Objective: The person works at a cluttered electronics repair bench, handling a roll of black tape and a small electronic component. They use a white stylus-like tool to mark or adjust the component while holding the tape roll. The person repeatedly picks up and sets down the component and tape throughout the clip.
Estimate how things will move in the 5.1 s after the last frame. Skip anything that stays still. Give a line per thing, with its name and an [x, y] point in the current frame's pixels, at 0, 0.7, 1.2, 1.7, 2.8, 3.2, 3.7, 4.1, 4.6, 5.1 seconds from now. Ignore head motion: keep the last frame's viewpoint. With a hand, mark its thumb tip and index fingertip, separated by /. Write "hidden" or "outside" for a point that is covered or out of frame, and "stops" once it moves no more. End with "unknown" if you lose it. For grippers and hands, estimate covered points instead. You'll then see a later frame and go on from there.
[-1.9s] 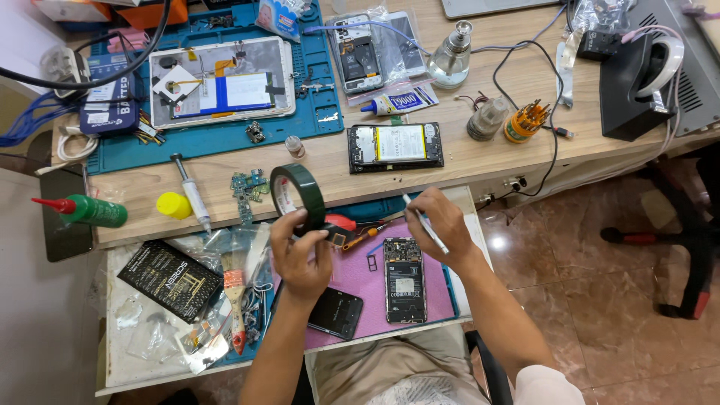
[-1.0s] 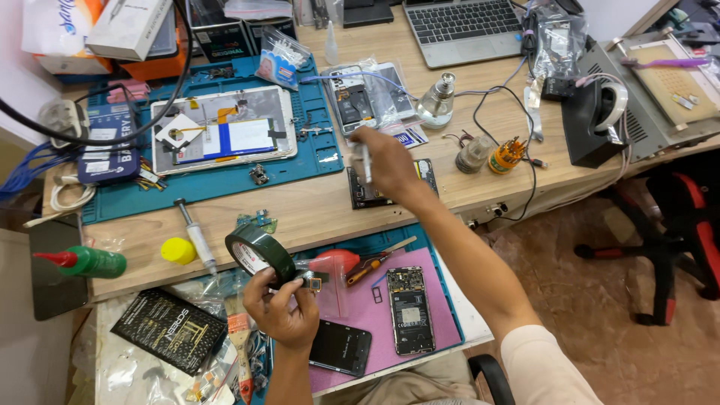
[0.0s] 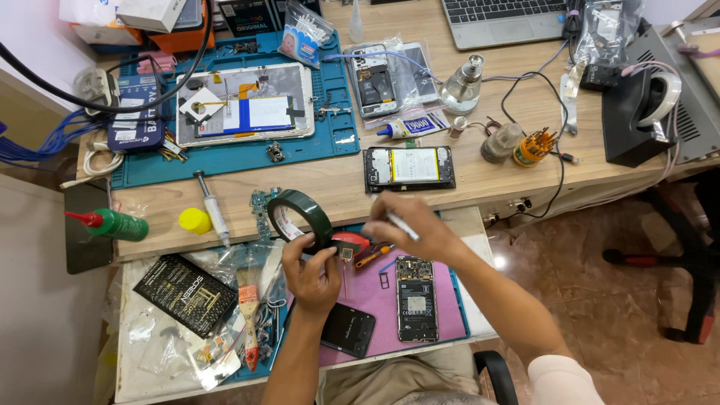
roll of dark green-black tape: [300, 220] [342, 210] [310, 182] [321, 179] [314, 173] [306, 168] [312, 163] [314, 165] [325, 176] [323, 173]
silver-white pen-shaped precision knife: [402, 225] [375, 240] [368, 219] [363, 222] [363, 211] [362, 210] [364, 212] [379, 193] [385, 186] [388, 193]
small square electronic component: [345, 253] hidden hidden hidden [336, 208] [333, 208] [339, 207] [341, 206] stops
left hand: [324, 243]/[333, 250] [336, 240]/[298, 216] [338, 209]/[323, 198] [338, 209]/[329, 198] [331, 203]/[326, 192] [320, 195]/[325, 203] [331, 204]/[336, 192] [332, 205]/[338, 198] [332, 214]/[335, 211] [338, 206]/[336, 207]
right hand: [365, 230]/[370, 226] [350, 246]/[352, 238] [348, 215]/[352, 204] [346, 221]/[347, 207] [341, 210]/[338, 207] [341, 211]/[338, 208] [342, 213]/[339, 210] [354, 200]/[350, 197] [364, 194]/[360, 194] [362, 201]/[362, 194]

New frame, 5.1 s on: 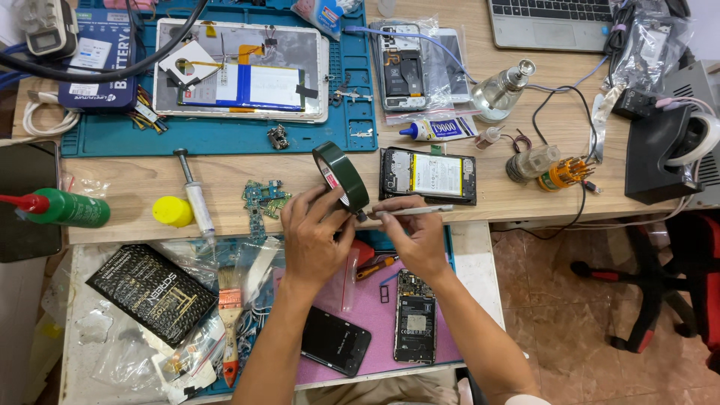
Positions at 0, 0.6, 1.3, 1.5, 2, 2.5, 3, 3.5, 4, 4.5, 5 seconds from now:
roll of dark green-black tape: [340, 175] [336, 174] [326, 162] [325, 162] stops
silver-white pen-shaped precision knife: [414, 210] [400, 200] [404, 199] [399, 202] [386, 187] [385, 187] [376, 200] [382, 196] stops
right hand: [383, 216]/[383, 207] [370, 206]/[370, 198] [375, 202]/[377, 194] [375, 205]/[374, 199] [368, 199]/[367, 188] [368, 200]/[367, 189] [365, 207]/[360, 199] [368, 204]/[366, 196] stops

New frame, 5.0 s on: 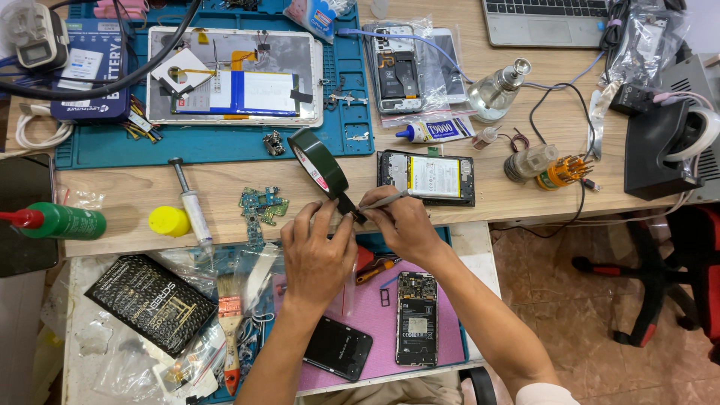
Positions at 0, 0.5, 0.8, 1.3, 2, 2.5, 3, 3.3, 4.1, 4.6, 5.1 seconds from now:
silver-white pen-shaped precision knife: [382, 201] [382, 201] [381, 201] [374, 204] [381, 206] [390, 200] [383, 203] [378, 203] [372, 206] [392, 197] [394, 190]

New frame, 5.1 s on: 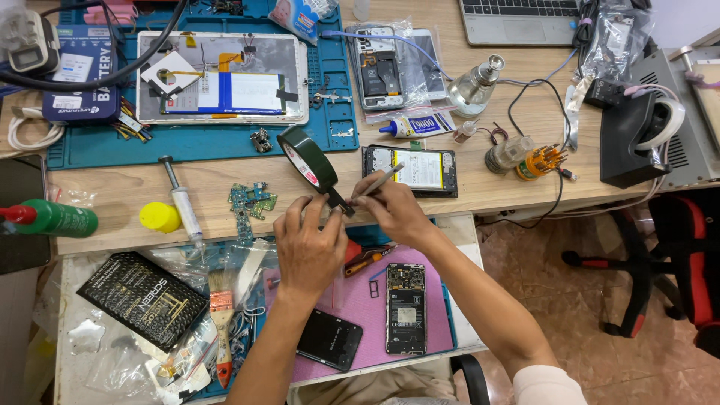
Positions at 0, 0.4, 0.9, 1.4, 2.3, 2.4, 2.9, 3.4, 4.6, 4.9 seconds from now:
silver-white pen-shaped precision knife: [378, 182] [378, 187] [373, 189] [374, 192] [360, 205] [362, 198] [380, 191] [373, 197] [372, 198] [353, 200]
right hand: [358, 195]/[356, 191] [356, 201]/[355, 194] [354, 201]/[352, 194] [355, 202]/[355, 195] [348, 209]/[350, 205] [349, 207]/[350, 198] [359, 202]/[360, 196] [356, 205]/[358, 199] [354, 206]/[356, 201] [345, 209]/[350, 208]

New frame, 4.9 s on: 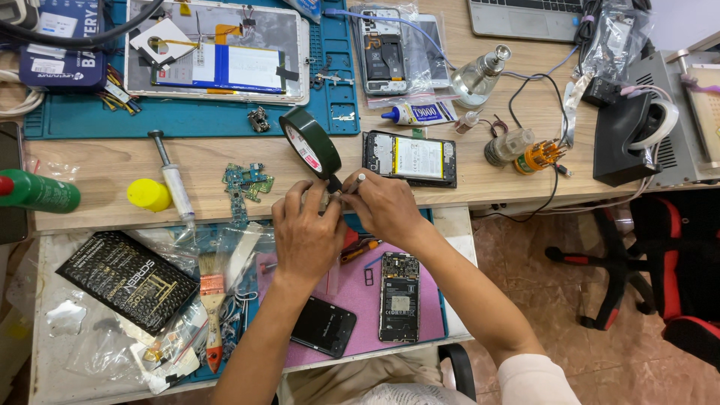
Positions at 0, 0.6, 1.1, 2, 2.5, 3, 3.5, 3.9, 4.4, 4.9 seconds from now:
silver-white pen-shaped precision knife: [353, 185] [376, 181] [358, 184] [355, 189] [368, 178] [372, 183] [363, 187] [375, 178] [371, 180] [393, 181]
right hand: [344, 194]/[350, 193] [353, 189]/[354, 185] [344, 194]/[347, 193] [342, 196]/[344, 195] [348, 190]/[347, 186] [352, 191]/[351, 187] [346, 193]/[349, 193] [352, 188]/[353, 185] [350, 189]/[352, 186] [367, 184]/[365, 180]

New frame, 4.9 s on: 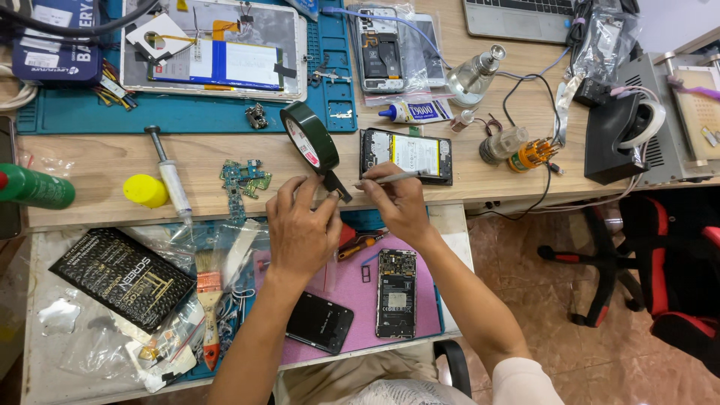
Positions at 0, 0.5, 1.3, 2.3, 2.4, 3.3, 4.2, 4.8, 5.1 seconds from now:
roll of dark green-black tape: [309, 138] [323, 140] [342, 135] stops
silver-white pen-shaped precision knife: [390, 179] [375, 191] [376, 188] [369, 181] stops
left hand: [333, 209]/[335, 199] [334, 205]/[335, 204] [335, 204]/[336, 203] [337, 229]/[337, 199] [338, 227]/[336, 199] [351, 223]/[338, 199] stops
right hand: [365, 181]/[363, 178] [347, 193]/[345, 191] [347, 193]/[349, 189] [343, 188]/[343, 185] stops

